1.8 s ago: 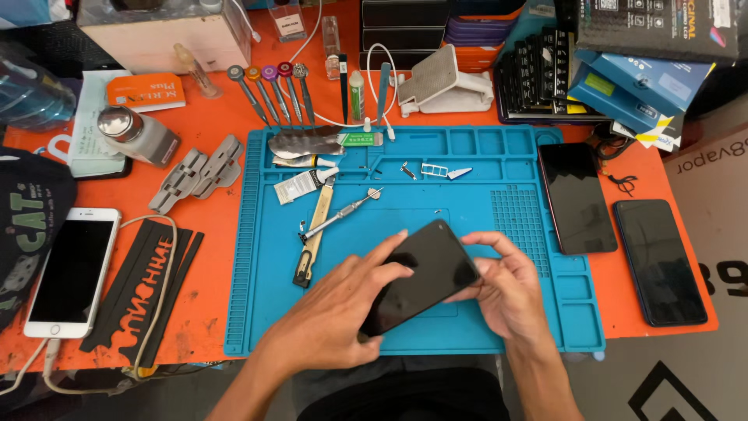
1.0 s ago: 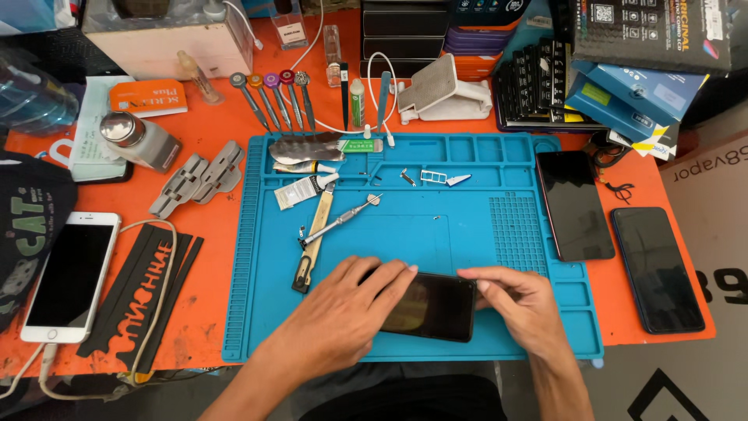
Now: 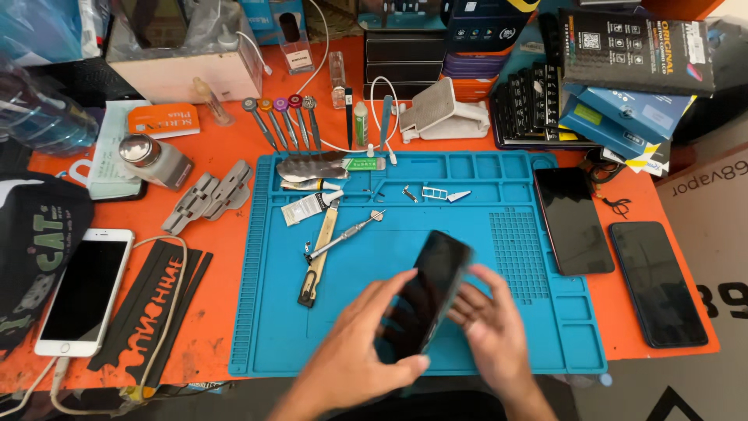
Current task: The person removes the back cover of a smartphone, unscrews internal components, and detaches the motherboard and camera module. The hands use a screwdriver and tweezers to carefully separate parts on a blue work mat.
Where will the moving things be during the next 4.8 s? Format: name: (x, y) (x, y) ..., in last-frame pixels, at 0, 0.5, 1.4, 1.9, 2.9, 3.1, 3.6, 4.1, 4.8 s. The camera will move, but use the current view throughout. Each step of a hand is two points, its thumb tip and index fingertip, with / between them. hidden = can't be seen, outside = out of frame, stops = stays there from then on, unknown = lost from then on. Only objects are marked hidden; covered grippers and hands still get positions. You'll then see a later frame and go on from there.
black smartphone body: (423, 298) (413, 288) (404, 290) (388, 287) (408, 294) (404, 295) (413, 297) stops
translucent phone back cover: hidden (423, 288) (427, 288) (432, 280) (476, 291) (487, 286) (493, 275) stops
left hand: (423, 364)/(417, 272) (433, 323)/(394, 251) (414, 322)/(389, 253) (401, 315)/(397, 268) (409, 315)/(396, 268) (410, 317)/(395, 270) (415, 319)/(394, 266) (338, 256)/(335, 242) (359, 229)/(353, 191)
right hand: (471, 326)/(470, 268) (435, 367)/(435, 307) (456, 360)/(441, 322) (451, 358)/(444, 318) (504, 342)/(513, 304) (514, 328)/(517, 297) (451, 359)/(452, 319) (409, 374)/(409, 311) (409, 370)/(411, 313)

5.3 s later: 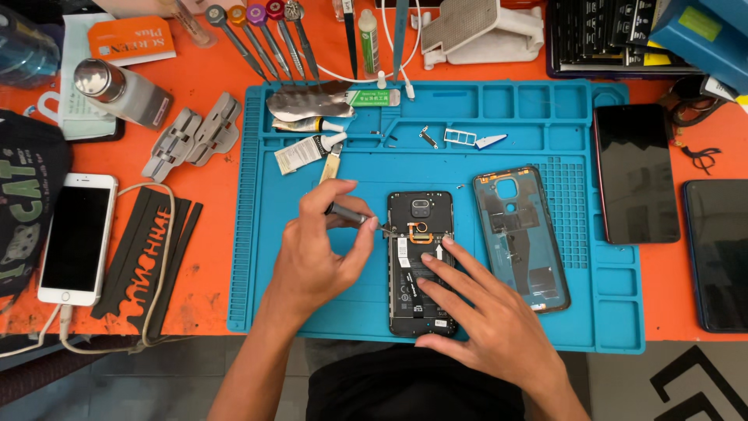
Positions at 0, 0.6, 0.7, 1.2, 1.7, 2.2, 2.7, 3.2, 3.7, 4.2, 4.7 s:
silver precision screwdriver: (354, 216) (355, 217) (355, 217) (367, 218) (362, 217) (366, 215) (373, 219) (380, 223) (386, 228) (357, 217) (394, 267)
left hand: (372, 223)/(351, 186) (370, 222)/(352, 186) (370, 224)/(355, 187) (381, 223)/(375, 195) (376, 221)/(367, 191) (402, 218)/(368, 218) (409, 218)/(400, 210) (404, 224)/(365, 229) (385, 240)/(383, 222) (379, 219)/(358, 205) (409, 261)/(376, 245)
right hand: (412, 344)/(420, 284) (412, 343)/(418, 283) (413, 343)/(419, 283) (412, 342)/(420, 282) (412, 342)/(420, 282) (412, 344)/(419, 282) (410, 343)/(417, 283) (412, 344)/(418, 283) (410, 343)/(416, 283) (409, 345)/(415, 285) (448, 302)/(452, 293)

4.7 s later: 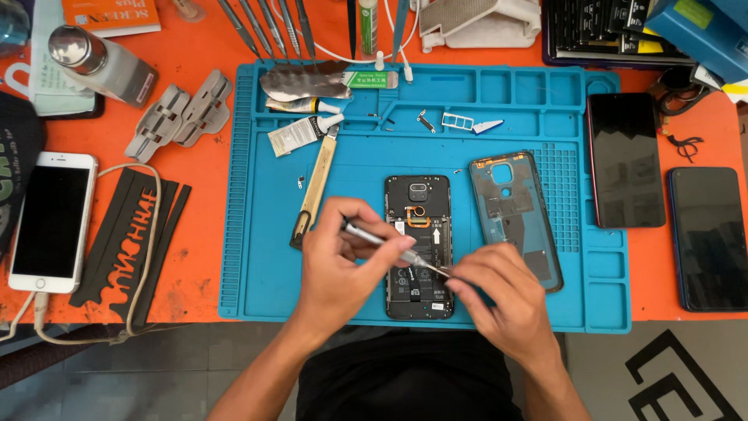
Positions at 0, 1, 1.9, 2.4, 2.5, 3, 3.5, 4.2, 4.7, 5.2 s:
silver precision screwdriver: (395, 248) (347, 179) hidden hidden hidden hidden hidden (348, 157) (422, 215) (406, 196)
left hand: (410, 242)/(377, 225) (364, 177)/(341, 159) (400, 154)/(377, 158) (402, 171)/(383, 164) (407, 154)/(371, 148) (409, 153)/(371, 163) (367, 180)/(400, 161) (368, 140)/(328, 136) (444, 207)/(411, 184) (429, 198)/(401, 174)
right hand: (446, 284)/(450, 275) (412, 313)/(414, 267) (414, 307)/(415, 267) (415, 314)/(414, 267) (416, 313)/(415, 266) (415, 318)/(414, 267) (414, 318)/(421, 269) (429, 300)/(433, 258) (477, 262)/(479, 262) (441, 290)/(451, 278)

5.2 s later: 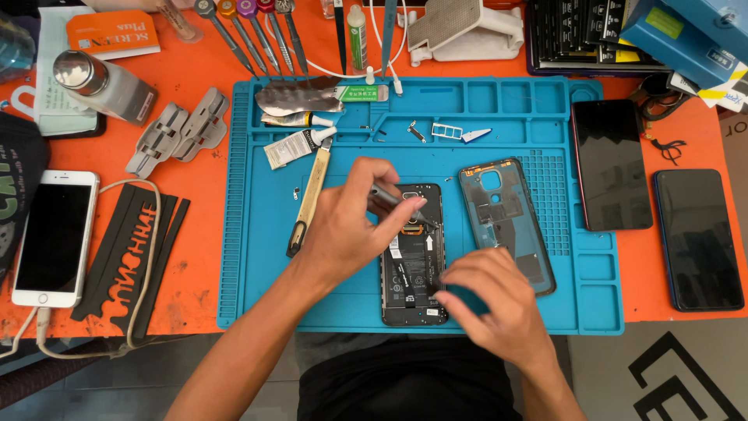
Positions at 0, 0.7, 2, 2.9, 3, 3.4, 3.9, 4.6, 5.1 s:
silver precision screwdriver: (397, 205) (417, 217) hidden (406, 193) (401, 187) (392, 167) hidden hidden hidden
left hand: (420, 207)/(392, 184) (441, 215)/(417, 203) (472, 212)/(431, 222) (419, 178)/(395, 169) (412, 171)/(386, 161) (408, 161)/(385, 148) (430, 179)/(422, 173) (421, 180)/(436, 172) (404, 181)/(432, 172)
right hand: (434, 296)/(444, 284) (419, 321)/(417, 293) (419, 323)/(417, 287) (466, 260)/(468, 250) (465, 262)/(467, 250) (413, 316)/(420, 286) (415, 317)/(422, 286) (415, 318)/(419, 283) (412, 316)/(416, 283)

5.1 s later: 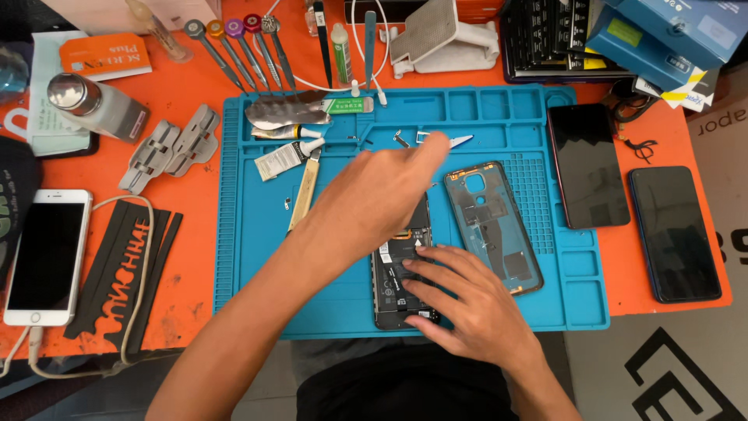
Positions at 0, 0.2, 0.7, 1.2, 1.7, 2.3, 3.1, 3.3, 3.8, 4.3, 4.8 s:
silver precision screwdriver: hidden hidden hidden (400, 171) (381, 169) hidden hidden hidden hidden (379, 191) (368, 172)
left hand: (389, 186)/(414, 177) (384, 204)/(424, 185) (380, 197)/(412, 182) (423, 162)/(404, 145) (401, 160)/(383, 147) (396, 196)/(410, 186) (443, 172)/(409, 170) (393, 201)/(417, 184) (382, 212)/(434, 184) (404, 181)/(371, 172) (384, 163)/(353, 149)
right hand: (402, 318)/(405, 285) (401, 317)/(404, 284) (401, 316)/(404, 284) (402, 315)/(403, 283) (405, 309)/(405, 282) (406, 307)/(407, 283) (406, 308)/(407, 284) (406, 308)/(407, 284) (406, 306)/(407, 282) (445, 274)/(449, 258) (439, 277)/(443, 259)

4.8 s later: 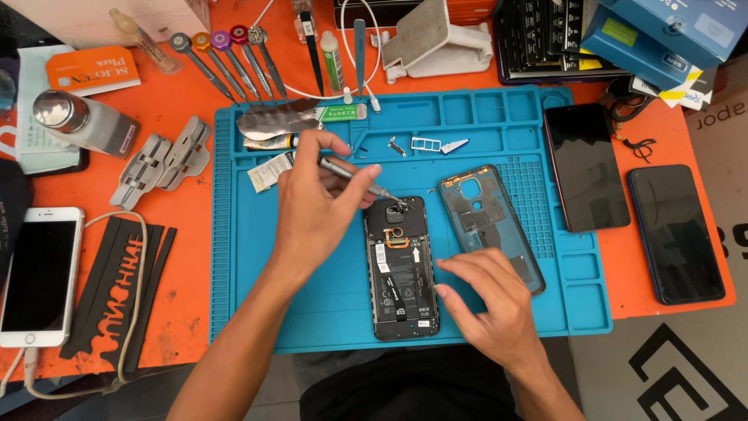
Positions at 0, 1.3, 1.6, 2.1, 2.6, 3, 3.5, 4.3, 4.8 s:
silver precision screwdriver: (360, 180) (404, 228) (351, 207) (371, 222) (380, 226) hidden hidden hidden (366, 240)
left hand: (377, 171)/(345, 158) (415, 219)/(397, 191) (368, 198)/(350, 171) (384, 219)/(379, 199) (393, 224)/(385, 214) (378, 252)/(389, 247) (377, 259)/(423, 230) (375, 253)/(404, 239) (379, 222)/(348, 217)
right hand: (437, 285)/(440, 266) (443, 281)/(456, 271) (420, 302)/(424, 286) (416, 302)/(421, 286) (417, 302)/(420, 284) (417, 304)/(420, 284) (419, 295)/(425, 268) (411, 299)/(418, 260) (427, 285)/(432, 261)

